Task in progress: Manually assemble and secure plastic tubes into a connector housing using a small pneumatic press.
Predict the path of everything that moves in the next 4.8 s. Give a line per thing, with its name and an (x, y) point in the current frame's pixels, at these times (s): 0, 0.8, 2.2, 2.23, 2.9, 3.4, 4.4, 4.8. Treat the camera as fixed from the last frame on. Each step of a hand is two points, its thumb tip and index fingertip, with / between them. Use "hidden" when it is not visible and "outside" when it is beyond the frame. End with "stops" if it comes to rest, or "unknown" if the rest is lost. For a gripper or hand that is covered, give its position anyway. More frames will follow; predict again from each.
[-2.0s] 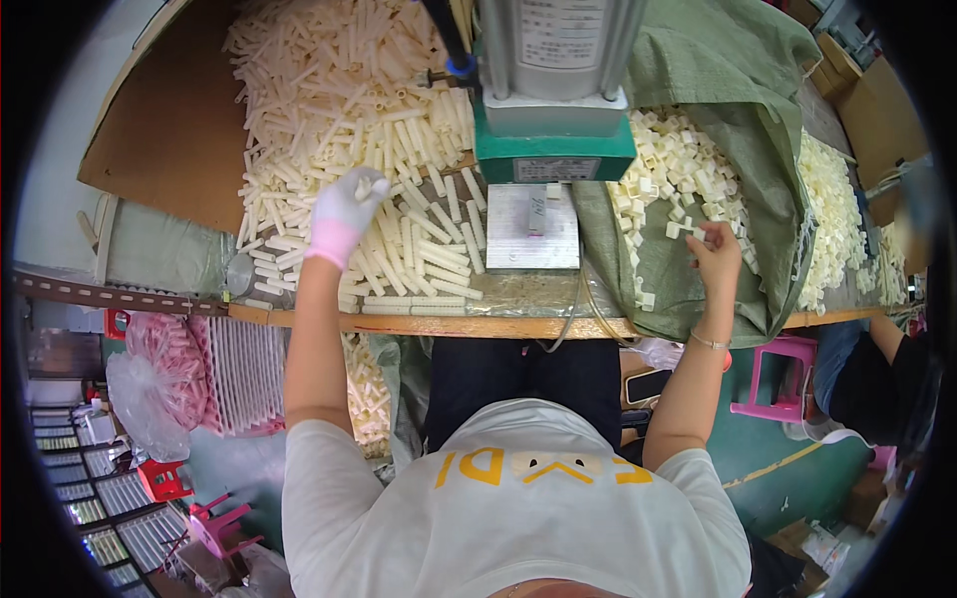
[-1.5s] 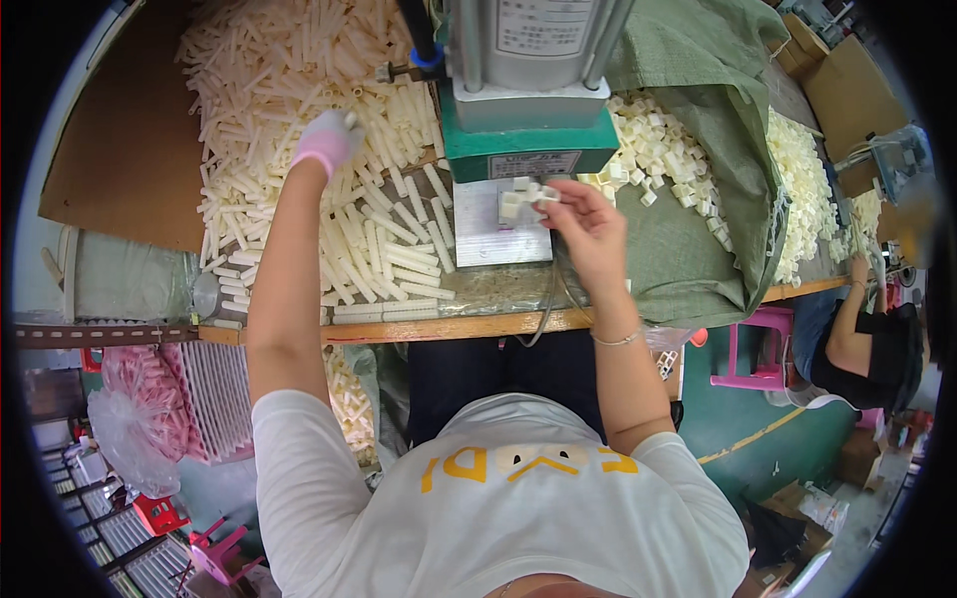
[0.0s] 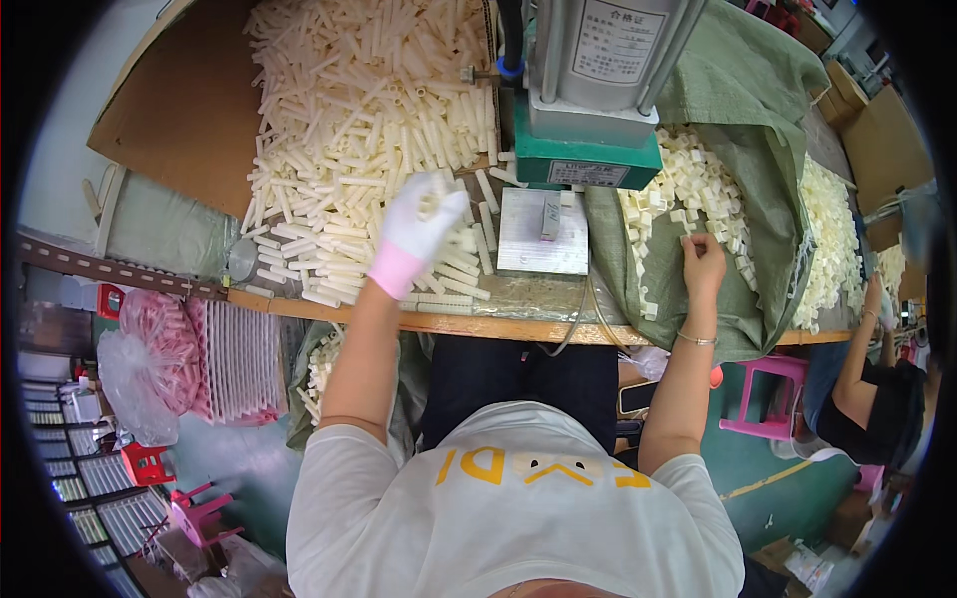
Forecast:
cream plastic connector housing: (689, 229) (557, 212) (561, 212) (561, 212) hidden hidden hidden hidden
cream plastic connector housing: hidden hidden hidden hidden (658, 197) (651, 213) (561, 219) (560, 218)
left hand: (462, 201)/(451, 193) (441, 135)/(419, 119) (561, 207)/(546, 201) (561, 208)/(545, 203) (354, 394)/(331, 372) (415, 135)/(419, 125) (544, 201)/(532, 190) (554, 205)/(542, 189)
right hand: (686, 240)/(692, 241) (570, 225)/(578, 209) (668, 232)/(671, 224) (680, 233)/(683, 226) (654, 206)/(663, 191) (661, 215)/(659, 204) (564, 232)/(573, 212) (566, 232)/(577, 205)

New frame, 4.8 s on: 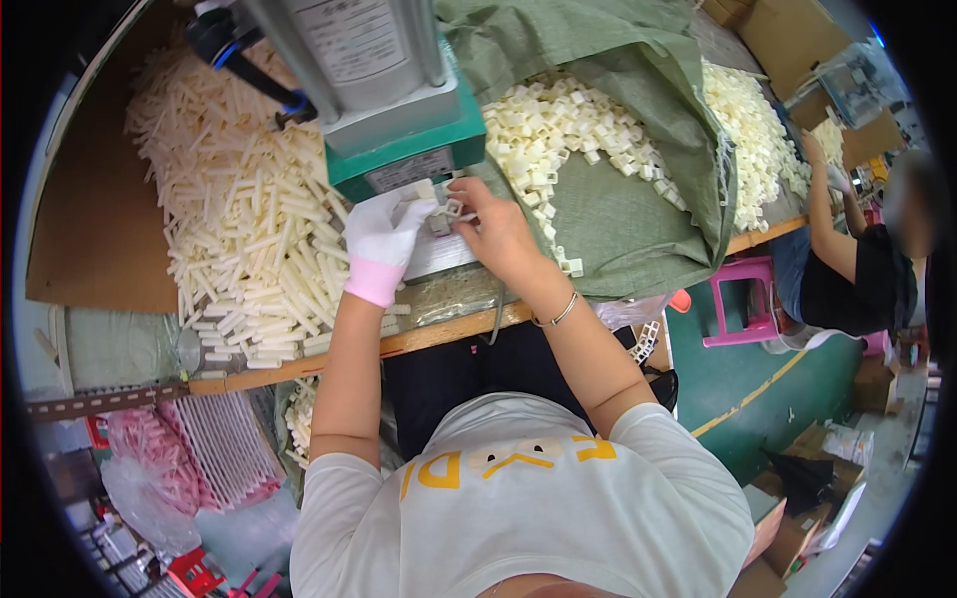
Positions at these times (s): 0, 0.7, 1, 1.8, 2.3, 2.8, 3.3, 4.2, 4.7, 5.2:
cream plastic connector housing: hidden (573, 186) (565, 180) (442, 213) (445, 209) (447, 209) (440, 214) hidden hidden hidden
cream plastic connector housing: hidden hidden hidden hidden hidden hidden hidden (586, 204) (437, 199) (445, 212)
left hand: (433, 200)/(420, 188) (320, 201)/(319, 194) (312, 155)/(313, 151) (310, 190)/(289, 183) (326, 183)/(304, 178) (421, 200)/(408, 194) (429, 203)/(411, 194) (325, 182)/(326, 178) (318, 189)/(326, 181) (418, 200)/(416, 195)
right hand: (461, 220)/(462, 190) (578, 184)/(588, 182) (575, 188)/(582, 166) (462, 220)/(462, 203) (464, 219)/(467, 201) (459, 222)/(462, 203) (527, 194)/(534, 177) (585, 215)/(589, 197) (455, 216)/(451, 189) (460, 220)/(453, 196)

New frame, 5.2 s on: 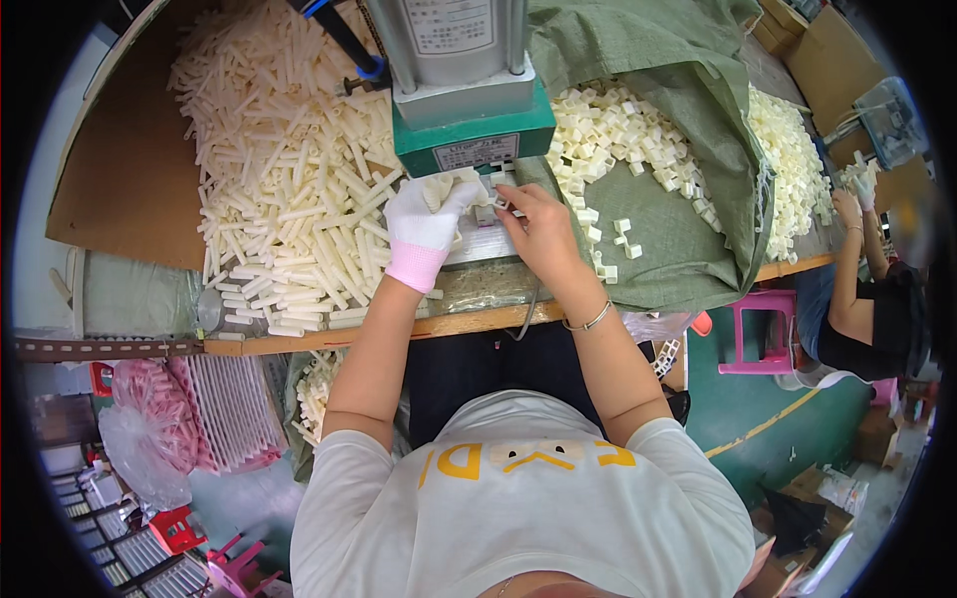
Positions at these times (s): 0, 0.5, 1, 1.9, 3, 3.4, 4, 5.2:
cream plastic connector housing: (490, 203) (489, 203) (452, 204) hidden hidden hidden hidden hidden
bunch of cream plastic tubes: (444, 187) (453, 189) (413, 193) hidden hidden hidden hidden hidden
cream plastic connector housing: (625, 239) (630, 229) (633, 220) (484, 203) (489, 194) (375, 387) hidden hidden
bunch of cream plastic tubes: hidden hidden hidden (365, 150) (455, 200) (351, 350) hidden hidden
cream plastic connector housing: hidden hidden hidden hidden (591, 230) (629, 204) (505, 190) (490, 200)
left hand: (468, 187)/(465, 182) (483, 189)/(473, 183) (446, 181)/(438, 187) (399, 159)/(394, 147) (482, 196)/(468, 188) (368, 355)/(356, 362) (347, 205)/(349, 194) (484, 193)/(474, 179)
right hand: (504, 213)/(501, 189) (566, 207)/(569, 193) (637, 245)/(638, 226) (507, 206)/(499, 192) (595, 240)/(605, 229) (629, 224)/(632, 207) (530, 187)/(522, 181) (549, 184)/(546, 184)

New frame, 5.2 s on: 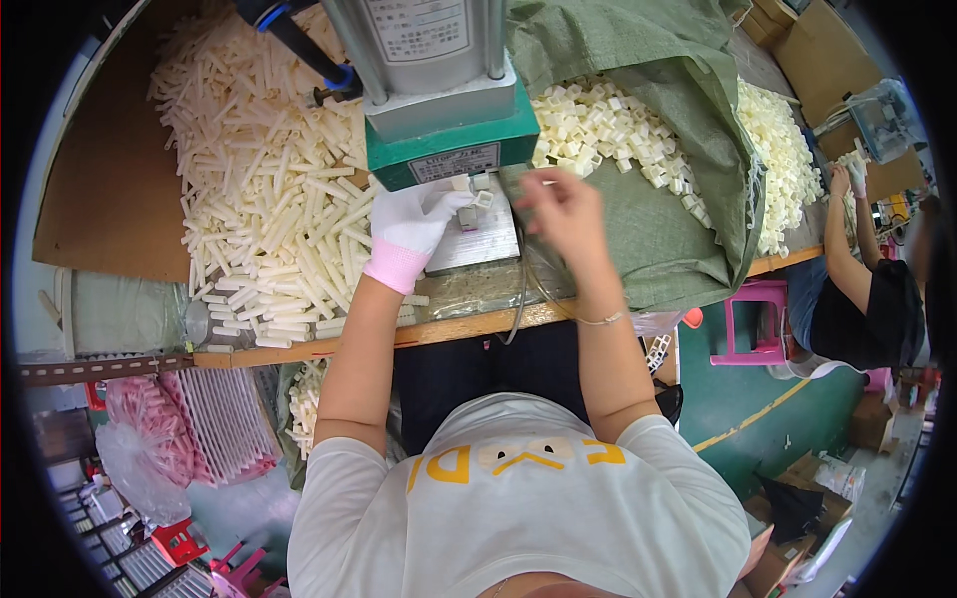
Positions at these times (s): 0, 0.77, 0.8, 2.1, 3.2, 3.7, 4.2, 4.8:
cream plastic connector housing: hidden (560, 178) (546, 177) (472, 198) hidden hidden hidden hidden
bunch of cream plastic tubes: hidden (298, 176) (308, 176) (440, 199) hidden hidden hidden hidden
left hand: (468, 197)/(458, 182) (306, 184)/(305, 183) (311, 184)/(309, 181) (465, 199)/(451, 194) (342, 184)/(356, 180) (349, 181)/(351, 172) (458, 194)/(451, 183) (466, 195)/(452, 192)
right hand: (535, 185)/(532, 184) (574, 195)/(573, 178) (559, 193)/(556, 178) (584, 166)/(580, 150) (493, 211)/(498, 193) (491, 217)/(494, 201) (489, 215)/(491, 199) (525, 205)/(525, 182)

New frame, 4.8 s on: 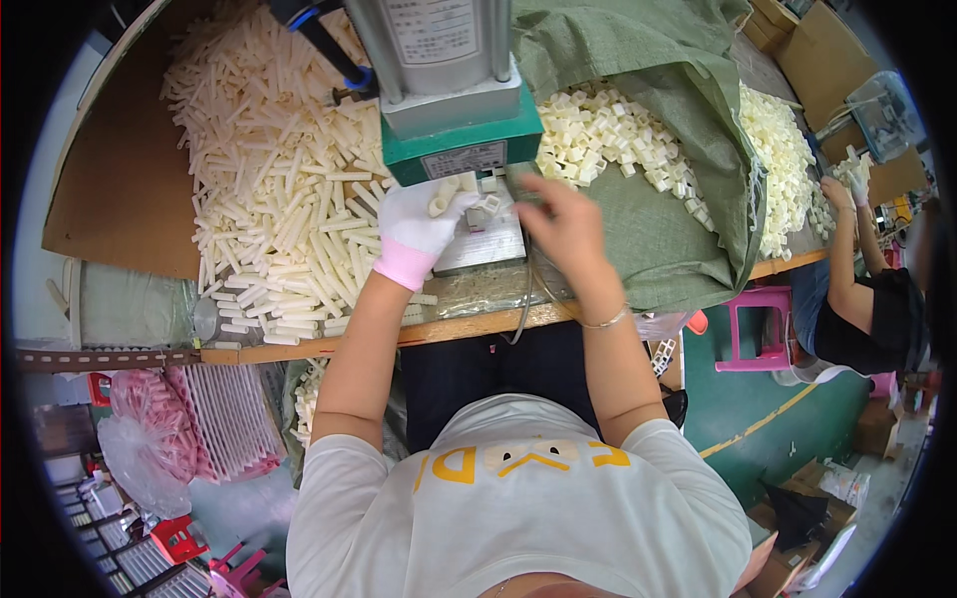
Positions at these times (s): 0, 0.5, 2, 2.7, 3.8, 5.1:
cream plastic connector housing: hidden (600, 182) (486, 209) (485, 208) hidden hidden
bunch of cream plastic tubes: hidden hidden hidden hidden (373, 171) (451, 205)
left hand: (475, 196)/(461, 194) (482, 201)/(467, 196) (472, 192)/(457, 183) (473, 198)/(461, 191) (398, 178)/(388, 175) (464, 200)/(452, 188)
right hand: (532, 207)/(532, 185) (603, 190)/(601, 174) (494, 208)/(497, 206) (582, 189)/(584, 184) (506, 214)/(499, 200) (574, 184)/(590, 191)

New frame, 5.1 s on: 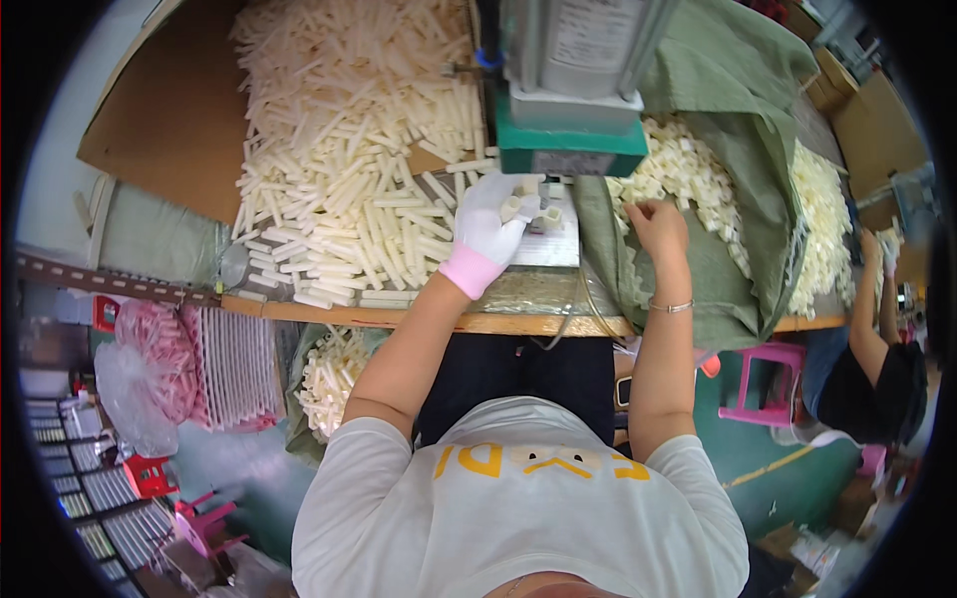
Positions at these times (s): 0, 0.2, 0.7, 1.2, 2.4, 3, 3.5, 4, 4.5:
cream plastic connector housing: hidden (648, 209) (570, 197) (539, 211) (482, 281) hidden hidden hidden hidden
bunch of cream plastic tubes: hidden hidden hidden (505, 188) (426, 260) hidden hidden hidden hidden
cream plastic connector housing: hidden hidden hidden hidden hidden (538, 339) (413, 330) (443, 333) (426, 352)
green woven sack of assembled parts: (329, 384) (329, 384) (329, 384) (329, 384) (329, 384) (356, 395) (342, 393) (291, 406) (324, 385)
left hand: (529, 201)/(517, 187) (407, 167)/(402, 158) (390, 171)/(393, 167) (532, 193)/(521, 188) (453, 274)/(446, 272) (295, 414)/(287, 411) (313, 419)/(314, 426) (249, 422)/(256, 417) (385, 377)/(352, 369)
right hand: (626, 206)/(638, 215) (636, 211)/(647, 210) (578, 211)/(585, 195) (551, 225)/(553, 206) (627, 201)/(634, 203) (516, 317)/(518, 325) (403, 348)/(416, 334) (438, 365)/(438, 350) (424, 362)/(440, 348)

